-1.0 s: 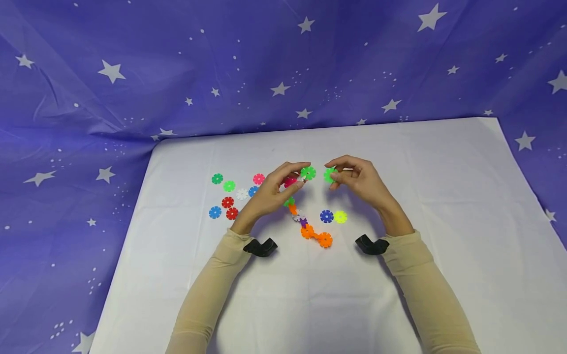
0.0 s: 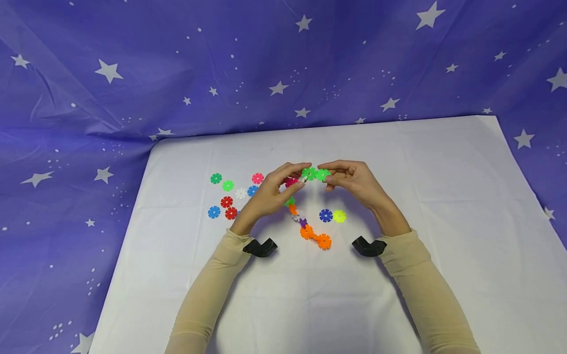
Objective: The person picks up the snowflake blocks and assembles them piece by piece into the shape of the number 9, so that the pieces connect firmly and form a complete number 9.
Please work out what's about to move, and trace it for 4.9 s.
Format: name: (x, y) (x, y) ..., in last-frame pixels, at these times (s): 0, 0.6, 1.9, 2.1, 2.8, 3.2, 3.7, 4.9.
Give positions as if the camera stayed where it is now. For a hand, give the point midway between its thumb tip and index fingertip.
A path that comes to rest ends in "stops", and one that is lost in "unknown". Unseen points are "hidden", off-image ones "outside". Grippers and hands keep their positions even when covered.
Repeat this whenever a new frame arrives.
multicolored snowflake block chain: (291, 204) (293, 204) (288, 204) (289, 204) (288, 207) (289, 207) (289, 209) (280, 208)
light green snowflake block: (323, 175) (323, 177) (311, 177) (311, 180) (311, 181) (311, 182) (311, 180) (295, 178)
dark blue snowflake block: (326, 215) (326, 215) (325, 214) (324, 207) (325, 179) (324, 181) (323, 180) (304, 175)
yellow snowflake block: (339, 216) (339, 216) (339, 216) (339, 216) (339, 216) (339, 216) (339, 216) (343, 200)
right hand: (321, 173) (321, 175) (325, 216) (326, 207) (325, 182) (323, 183) (319, 182) (340, 204)

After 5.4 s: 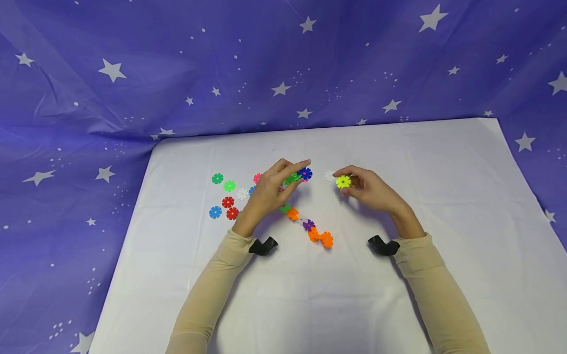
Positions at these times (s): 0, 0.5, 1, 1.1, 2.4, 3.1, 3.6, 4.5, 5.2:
multicolored snowflake block chain: (286, 209) (300, 209) (302, 210) (302, 211) (304, 213) (302, 214) (291, 201) (285, 188) (286, 188)
light green snowflake block: (294, 177) (300, 180) (301, 182) (303, 183) (305, 184) (306, 185) (287, 174) (285, 158) (287, 163)
dark blue snowflake block: (305, 173) (309, 174) (310, 175) (311, 176) (315, 178) (315, 179) (297, 166) (293, 150) (295, 155)
yellow snowflake block: (343, 182) (338, 180) (334, 178) (334, 179) (327, 178) (326, 181) (309, 168) (304, 152) (307, 158)
white snowflake block: (330, 176) (330, 176) (330, 176) (330, 176) (330, 176) (330, 176) (330, 176) (330, 171) (324, 149)
left hand: (304, 172) (309, 175) (310, 175) (311, 176) (313, 178) (314, 180) (298, 166) (296, 152) (305, 157)
right hand: (338, 184) (334, 179) (333, 173) (332, 175) (326, 178) (323, 182) (329, 171) (329, 169) (322, 149)

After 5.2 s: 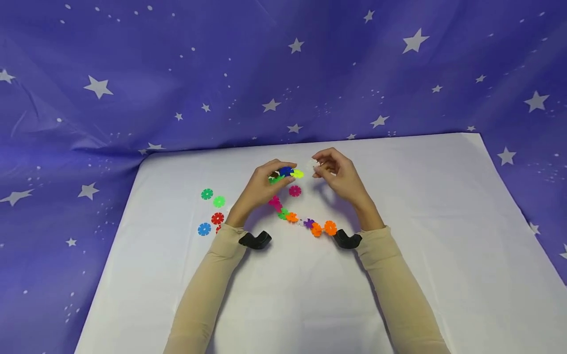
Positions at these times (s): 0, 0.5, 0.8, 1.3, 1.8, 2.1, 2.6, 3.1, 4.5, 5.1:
dark blue snowflake block: (285, 171) (287, 171) (286, 170) (285, 169) (286, 171) (285, 173) (275, 173) (276, 174) (279, 182) (277, 183)
yellow snowflake block: (298, 174) (300, 173) (299, 172) (298, 170) (297, 172) (298, 173) (288, 174) (289, 175) (287, 178) (286, 179)
white snowflake block: (315, 165) (315, 167) (312, 168) (312, 167) (310, 171) (309, 173) (300, 172) stops
pink snowflake block: (295, 191) (295, 191) (295, 191) (295, 191) (295, 191) (295, 191) (295, 191) (320, 189) (317, 170) (313, 170)
right hand: (312, 164) (315, 166) (312, 168) (312, 168) (307, 171) (306, 172) (304, 189) (313, 191) (314, 171) (312, 171)

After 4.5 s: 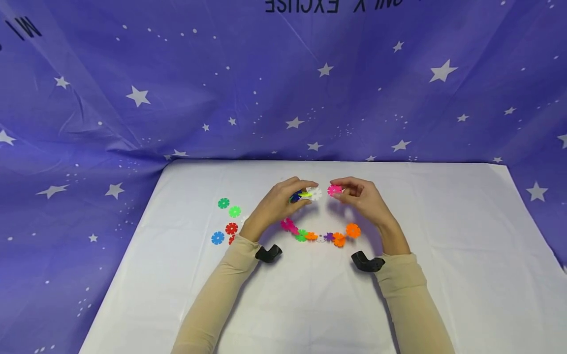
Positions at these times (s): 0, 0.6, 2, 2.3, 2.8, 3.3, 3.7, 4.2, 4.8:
multicolored snowflake block chain: (290, 226) (290, 230) (300, 232) stops
pink snowflake block: (335, 190) (332, 189) (328, 188) (327, 186) (326, 189) (325, 190) (324, 189) (321, 187) (318, 188)
right hand: (332, 190) (330, 190) (324, 190) (322, 188) (321, 191) (319, 190) (320, 190) (342, 181) (367, 227)

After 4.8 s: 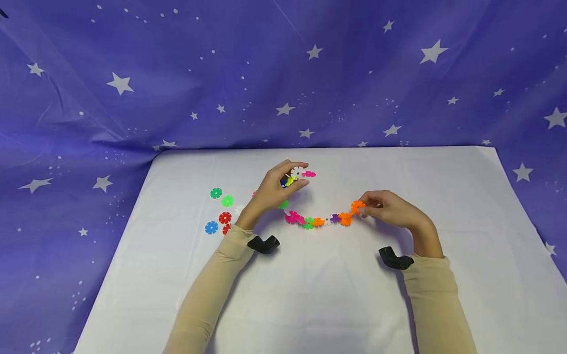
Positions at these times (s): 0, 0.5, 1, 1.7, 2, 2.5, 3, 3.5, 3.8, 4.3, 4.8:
multicolored snowflake block chain: (295, 218) (298, 215) (302, 224) (304, 228) (303, 229) (302, 229) (302, 229) (306, 234) (309, 236) (306, 233) (310, 230)
dark blue snowflake block: (284, 181) (287, 184) (293, 189) (296, 190) hidden hidden hidden hidden hidden hidden hidden
yellow snowflake block: (291, 180) (294, 182) (300, 187) (301, 189) (301, 189) (301, 189) (301, 189) hidden hidden hidden (301, 192)
white snowflake block: (298, 173) (301, 177) (308, 182) stops
pink snowflake block: (309, 174) (314, 178) (321, 184) stops
left hand: (307, 174) (312, 180) (318, 186) (320, 187) stops
right hand: (359, 211) (343, 188) (340, 185) (335, 186) (335, 187) (334, 188) (334, 188) (333, 193) (331, 191) (332, 187) (328, 185)

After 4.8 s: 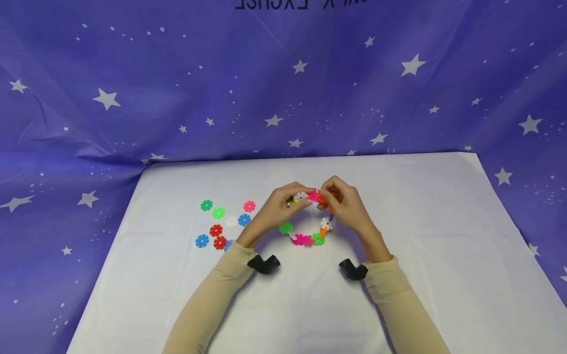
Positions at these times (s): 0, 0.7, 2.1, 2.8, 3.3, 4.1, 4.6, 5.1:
multicolored snowflake block chain: (302, 240) (301, 241) (298, 243) (295, 245) (292, 240) (287, 240) stops
white snowflake block: (299, 197) (301, 197) (303, 196) (305, 196) (314, 198) (312, 199) (309, 204) (308, 205)
pink snowflake block: (313, 197) (313, 197) (311, 198) (317, 196) (324, 200) (320, 207) (318, 213) (316, 213)
left hand: (313, 198) (305, 193) (304, 196) (289, 209) (298, 204) (299, 204) (297, 208) (296, 210)
right hand: (318, 194) (316, 201) (311, 200) (313, 196) (314, 200) (316, 202) (312, 207) (310, 210)

